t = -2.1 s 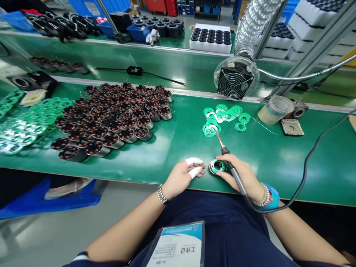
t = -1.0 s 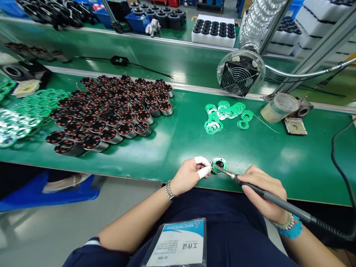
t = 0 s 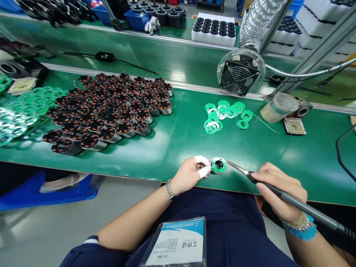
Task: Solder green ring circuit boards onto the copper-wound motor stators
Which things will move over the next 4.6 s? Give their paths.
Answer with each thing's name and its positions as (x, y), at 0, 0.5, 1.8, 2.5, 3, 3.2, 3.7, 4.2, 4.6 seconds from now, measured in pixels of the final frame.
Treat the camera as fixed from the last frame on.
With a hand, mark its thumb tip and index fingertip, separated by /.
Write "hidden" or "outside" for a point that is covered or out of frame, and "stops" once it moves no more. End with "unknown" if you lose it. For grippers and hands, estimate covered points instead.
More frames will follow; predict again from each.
soldering iron: (278, 193) (301, 131) (251, 136) (240, 154) (230, 168) (227, 170) (255, 171) (251, 170) (251, 170)
motor stator with green board: (218, 165) (224, 162) (167, 68) stops
copper-wound motor stator: hidden hidden (156, 112) (189, 156) (200, 167) (205, 170) (203, 158) stops
green ring circuit board: hidden hidden (243, 130) (230, 148) (217, 159) (215, 162) (219, 158) stops
left hand: (214, 169)/(211, 169) (219, 174)/(225, 150) (163, 117)/(161, 105) (186, 165)/(184, 142) (202, 178)/(202, 161) (203, 177)/(208, 164) (200, 166)/(209, 153) stops
right hand: (259, 184)/(253, 177) (291, 120)/(293, 111) (241, 134)/(241, 125) (226, 156)/(226, 144) (218, 164)/(216, 160) (220, 164)/(216, 162) (240, 167)/(236, 163) (237, 168)/(232, 164) (237, 169)/(232, 164)

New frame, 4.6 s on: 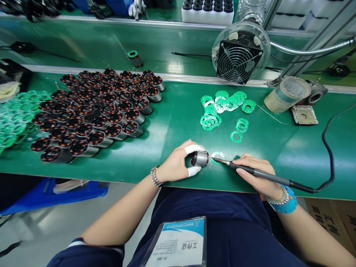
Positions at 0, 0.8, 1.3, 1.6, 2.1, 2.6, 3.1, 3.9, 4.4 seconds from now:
soldering iron: (253, 171) (242, 171) (249, 165) (233, 165) (219, 161) (217, 162) (216, 170) (248, 187) (250, 189)
copper-wound motor stator: (200, 159) (200, 159) (206, 165) (206, 167) (207, 166) (206, 169) (203, 168) (207, 167) (207, 166)
green ring circuit board: (217, 157) (219, 158) (224, 163) (217, 162) (209, 164) (208, 168) (204, 167) (209, 165) (210, 164)
left hand: (199, 166)/(206, 152) (200, 168)/(204, 152) (209, 175)/(206, 157) (210, 175)/(205, 159) (202, 170)/(203, 165) (208, 168)/(202, 165) (204, 166)/(200, 164) stops
right hand: (238, 169)/(232, 164) (235, 168)/(227, 162) (226, 170)/(229, 151) (212, 175)/(214, 156) (206, 178)/(203, 159) (206, 161)/(200, 158) (207, 164)/(201, 160) (229, 181)/(220, 173) (231, 182)/(221, 178)

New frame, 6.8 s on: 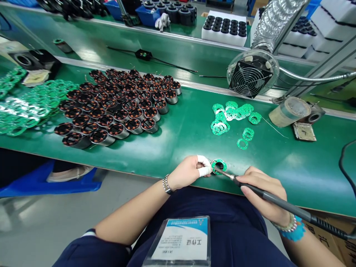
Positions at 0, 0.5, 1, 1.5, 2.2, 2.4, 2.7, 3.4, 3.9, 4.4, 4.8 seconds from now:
soldering iron: (261, 194) (260, 194) (237, 172) (237, 177) (240, 179) (235, 181) (240, 182) (264, 201) (281, 195) (312, 137) (282, 143)
copper-wound motor stator: (218, 167) (218, 167) (219, 168) (221, 168) (221, 168) (220, 168) (220, 168) (219, 167) (220, 167) (219, 160) (210, 70)
green ring circuit board: (219, 166) (218, 166) (220, 167) (222, 168) (221, 167) (219, 167) (220, 166) (220, 166) (221, 166) (222, 158) (214, 65)
left hand: (213, 172)/(211, 172) (213, 172)/(211, 172) (213, 176)/(210, 167) (216, 174)/(216, 174) (219, 175)/(216, 176) (218, 176)/(215, 176) (216, 175)/(213, 176) (214, 174)/(213, 173) (214, 173)/(212, 174) (220, 166)/(225, 143) (213, 78)/(206, 64)
right hand: (244, 187)/(236, 181) (243, 188)/(234, 182) (223, 174)/(221, 162) (223, 175)/(223, 163) (225, 174)/(224, 166) (224, 173)/(220, 171) (228, 177)/(224, 174) (246, 193)/(238, 187) (260, 187)/(255, 180) (302, 124)/(303, 119) (267, 140)/(267, 133)

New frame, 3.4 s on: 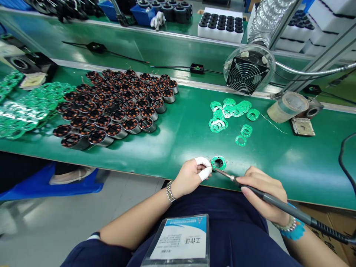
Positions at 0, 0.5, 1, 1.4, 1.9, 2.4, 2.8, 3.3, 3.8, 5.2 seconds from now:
soldering iron: (261, 195) (278, 188) (311, 131) (280, 138) (246, 158) (238, 167) (236, 170) (240, 168) (244, 172) (258, 182)
copper-wound motor stator: (218, 164) (219, 164) (218, 157) (207, 67) (193, 60) stops
green ring circuit board: (219, 162) (220, 162) (220, 155) (210, 62) (193, 55) stops
copper-wound motor stator: hidden hidden hidden hidden hidden (182, 131) (206, 164) (204, 166) (207, 169) (208, 166)
green ring circuit board: (241, 140) (241, 140) (241, 140) (241, 140) (233, 147) (228, 162) (226, 167) stops
left hand: (213, 171)/(212, 170) (213, 170)/(211, 171) (219, 162)/(223, 140) (210, 75)/(202, 61) (163, 75)/(157, 66) (190, 133)/(183, 133) (198, 180)/(197, 151) (211, 177)/(207, 161) (214, 182)/(211, 163) (209, 174)/(215, 160)
right hand: (244, 188)/(236, 182) (258, 182)/(252, 175) (300, 119)/(300, 113) (265, 135)/(265, 129) (242, 158)/(235, 149) (232, 167)/(227, 158) (228, 172)/(225, 163) (226, 167)/(226, 159) (228, 170)/(229, 161) (244, 178)/(240, 173)

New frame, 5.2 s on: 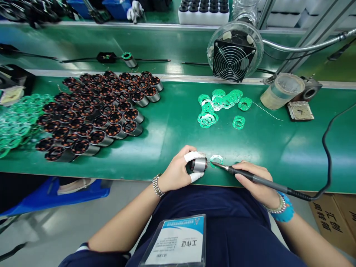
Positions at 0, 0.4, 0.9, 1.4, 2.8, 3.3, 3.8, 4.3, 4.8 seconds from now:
soldering iron: (250, 177) (250, 177) (256, 178) (248, 162) (218, 162) (221, 161) (217, 163) (226, 163) (229, 167)
copper-wound motor stator: (198, 165) (198, 165) (198, 164) (204, 165) (204, 165) (206, 164) (203, 165) (206, 161) (206, 163)
green ring circuit board: (216, 161) (216, 161) (216, 161) (224, 160) (206, 164) (208, 162) (204, 165) (208, 161) (207, 162)
left hand: (201, 172)/(205, 157) (201, 172)/(205, 157) (201, 172)/(205, 158) (208, 174)/(205, 158) (191, 164)/(192, 164) (202, 164)/(202, 164) stops
right hand: (236, 174)/(232, 169) (237, 174)/(233, 169) (238, 171)/(233, 165) (228, 163)/(231, 150) (206, 172)/(200, 157) (208, 171)/(203, 154) (206, 161)/(198, 157) (211, 167)/(209, 153) (216, 170)/(212, 158)

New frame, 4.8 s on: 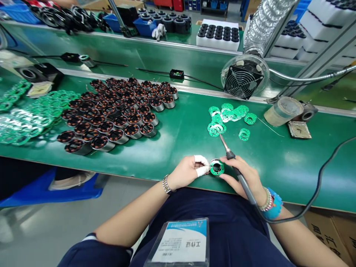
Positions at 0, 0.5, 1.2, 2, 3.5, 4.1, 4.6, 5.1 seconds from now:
soldering iron: (238, 174) (254, 193) (234, 172) (234, 171) (234, 178) (257, 195) (256, 204) (256, 204)
right hand: (225, 175)/(223, 164) (239, 187)/(231, 182) (223, 177)/(218, 163) (218, 171)/(219, 158) (223, 172)/(217, 167) (240, 188)/(233, 180) (238, 192)/(228, 188) (237, 192)/(227, 188)

